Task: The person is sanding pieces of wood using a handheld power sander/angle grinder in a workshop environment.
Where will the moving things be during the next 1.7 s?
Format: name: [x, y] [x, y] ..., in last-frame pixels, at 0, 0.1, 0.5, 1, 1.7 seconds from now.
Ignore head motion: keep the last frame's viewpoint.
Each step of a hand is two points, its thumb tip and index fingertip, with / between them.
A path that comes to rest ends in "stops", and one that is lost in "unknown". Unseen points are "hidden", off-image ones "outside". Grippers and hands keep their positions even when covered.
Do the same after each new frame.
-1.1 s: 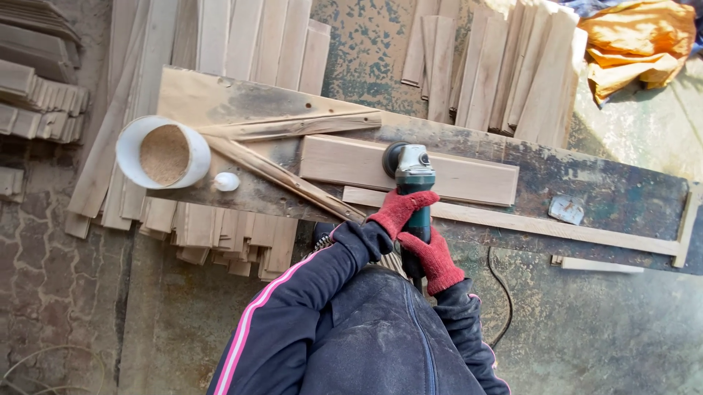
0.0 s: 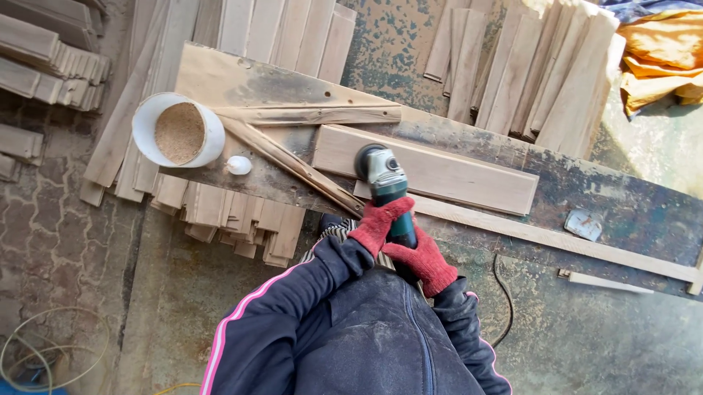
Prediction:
teal and silver angle grinder: [388, 191] [377, 188] [441, 203] [394, 181] [455, 188]
left hand: [422, 197]/[404, 196] [412, 194]/[396, 194] [458, 215]/[443, 208] [417, 184]/[403, 182] [478, 201]/[461, 193]
right hand: [374, 249]/[392, 237] [367, 247]/[387, 235] [414, 253]/[430, 251] [377, 235]/[395, 227] [437, 234]/[445, 233]

